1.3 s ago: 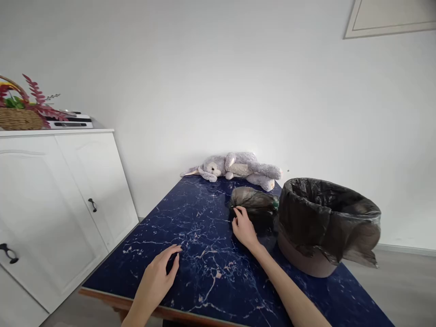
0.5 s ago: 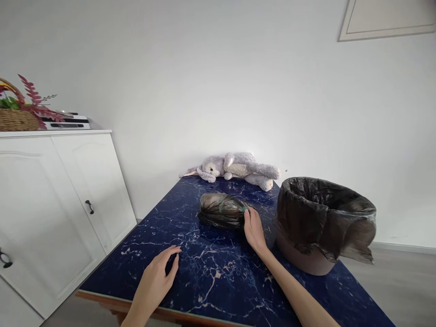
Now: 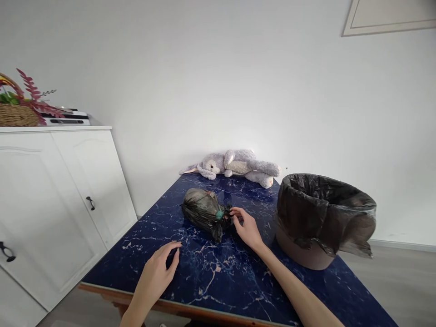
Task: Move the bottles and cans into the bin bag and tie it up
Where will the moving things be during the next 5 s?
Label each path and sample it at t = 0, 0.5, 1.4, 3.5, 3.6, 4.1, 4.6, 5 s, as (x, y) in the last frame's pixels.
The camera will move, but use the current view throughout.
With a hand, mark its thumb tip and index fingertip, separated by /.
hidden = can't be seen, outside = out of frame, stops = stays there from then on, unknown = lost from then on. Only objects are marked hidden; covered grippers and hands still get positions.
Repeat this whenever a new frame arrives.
black plastic bag: (205, 213) (203, 213) (204, 208) (184, 216) stops
left hand: (179, 252)/(182, 245) (182, 253)/(186, 245) (201, 216)/(206, 209) (142, 200)/(140, 202) unknown
right hand: (233, 214)/(231, 210) (221, 226)/(220, 221) (224, 221)/(223, 222) (225, 223)/(227, 229) (231, 217)/(232, 224) (223, 229)/(221, 220) (209, 246)/(219, 253) (210, 240)/(209, 243)

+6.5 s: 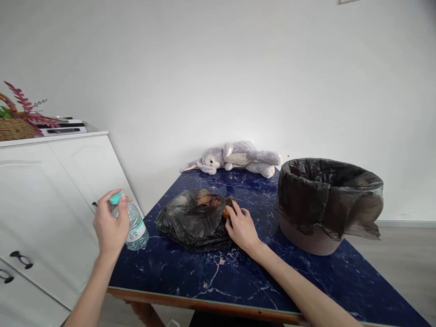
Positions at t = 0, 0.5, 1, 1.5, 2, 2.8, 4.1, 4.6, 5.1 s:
black plastic bag: (194, 222) (193, 223) (191, 217) (201, 219) (203, 218) (202, 220) (201, 219) (199, 219) (198, 222)
orange soda can: (227, 210) (227, 210) (227, 210) (227, 210) (226, 205) (227, 207) (222, 205) (220, 208) (213, 216)
left hand: (125, 198)/(120, 190) (132, 210)/(113, 200) (214, 245)/(225, 239) (214, 220)/(214, 212) (209, 219)/(214, 205) (210, 219)/(213, 206) (208, 216)/(210, 200) (210, 219)/(214, 206) (210, 225)/(217, 206)
right hand: (230, 217)/(224, 208) (227, 218)/(220, 211) (225, 222)/(219, 221) (230, 216)/(229, 203) (231, 210)/(236, 199) (228, 213)/(236, 201) (228, 212)/(232, 202) (228, 214)/(229, 205) (221, 217)/(218, 212)

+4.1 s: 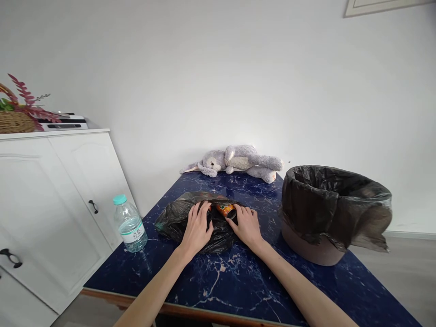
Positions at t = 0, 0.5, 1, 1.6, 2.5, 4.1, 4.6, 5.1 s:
black plastic bag: (202, 222) (200, 221) (199, 225) (206, 222) (220, 219) (222, 216) (223, 216) (226, 220)
orange soda can: (225, 209) (224, 211) (216, 220) (209, 222) (162, 216) (156, 217) stops
orange soda can: hidden hidden hidden hidden (223, 202) hidden (217, 208) (221, 212)
left hand: (210, 220)/(213, 203) (211, 223)/(216, 209) (211, 229)/(220, 209) (211, 233)/(214, 209) (171, 208)/(168, 204) (232, 235)/(239, 222) (228, 218)/(228, 209) (226, 219)/(233, 209)
right hand: (230, 216)/(233, 206) (229, 218)/(231, 209) (223, 220)/(220, 215) (227, 226)/(226, 218) (241, 223)/(241, 215) (241, 206)/(231, 202) (234, 211)/(231, 200) (243, 203)/(239, 193)

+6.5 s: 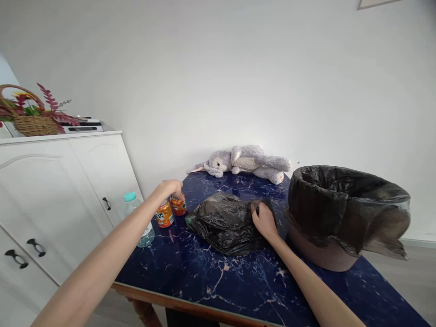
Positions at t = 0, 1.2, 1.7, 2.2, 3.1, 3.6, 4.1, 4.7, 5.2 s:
black plastic bag: (230, 224) (230, 223) (233, 216) (240, 220) (243, 221) (243, 221) (241, 235) (251, 233) (248, 232)
clear water bottle with teal cap: hidden hidden hidden hidden (225, 221) (226, 212) (231, 200) (179, 212) (160, 221)
left hand: (183, 197)/(180, 193) (216, 219)/(215, 212) (215, 221)/(214, 205) (220, 219)/(221, 224) (217, 216)/(224, 218) (217, 195)/(216, 195) (217, 223)/(219, 217) (220, 229)/(226, 224) (219, 232)/(224, 226)
right hand: (249, 207)/(252, 204) (236, 212)/(236, 211) (248, 203)/(248, 197) (236, 221)/(230, 214) (227, 227)/(217, 224) (228, 223)/(219, 217) (243, 195)/(245, 186) (179, 193)/(181, 187) (154, 203)/(154, 195)

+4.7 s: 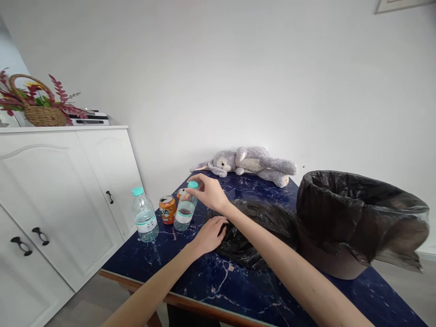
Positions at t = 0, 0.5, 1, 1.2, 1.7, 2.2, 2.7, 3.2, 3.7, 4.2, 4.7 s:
black plastic bag: (255, 233) (253, 232) (252, 231) (251, 234) (250, 236) (247, 241) (243, 255) (238, 235) (234, 223) (244, 242) (239, 250)
clear water bottle with teal cap: (185, 208) (166, 217) (163, 216) (166, 212) stops
left hand: (224, 228)/(231, 223) (223, 231)/(229, 225) (217, 220)/(219, 212) (213, 220)/(214, 221) (210, 226)/(208, 217) (216, 275)/(221, 271) (233, 234)/(234, 221) (224, 227)/(222, 213) (215, 220)/(212, 209) (215, 219)/(213, 213) (212, 244)/(217, 238)
right hand: (186, 189)/(188, 183) (161, 198)/(161, 190) (157, 201)/(157, 186) (182, 196)/(179, 182) (263, 234)/(251, 219) (289, 261)/(279, 265) (280, 264)/(269, 251) (260, 271)/(250, 247) (236, 272)/(230, 249) (269, 290)/(275, 296) (267, 273)/(267, 279)

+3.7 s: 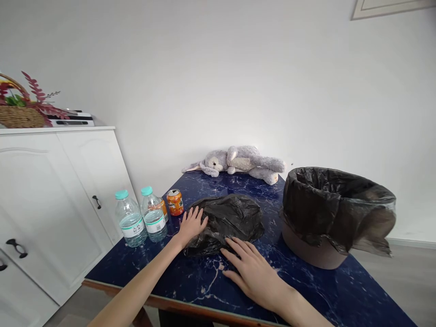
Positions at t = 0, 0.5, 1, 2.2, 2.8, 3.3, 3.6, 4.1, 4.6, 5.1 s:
black plastic bag: (225, 223) (234, 242) (229, 250) (234, 264) (223, 263) (223, 259) (224, 255) (229, 241) (221, 242) (218, 242)
left hand: (207, 221)/(204, 210) (205, 221)/(204, 215) (202, 246)/(207, 239) (208, 251)/(213, 240) (204, 251)/(210, 231) (178, 295)/(189, 258) (180, 274)/(189, 271) (188, 251)/(200, 233) (197, 255)/(207, 237) (177, 266)/(183, 247)
right hand: (226, 272)/(220, 250) (258, 288)/(264, 293) (256, 271)/(256, 277) (278, 277)/(257, 266) (229, 243)/(229, 228) outside/(231, 285) (270, 265)/(244, 252) (206, 249)/(203, 226) (228, 230)/(228, 220) (221, 236)/(218, 225)

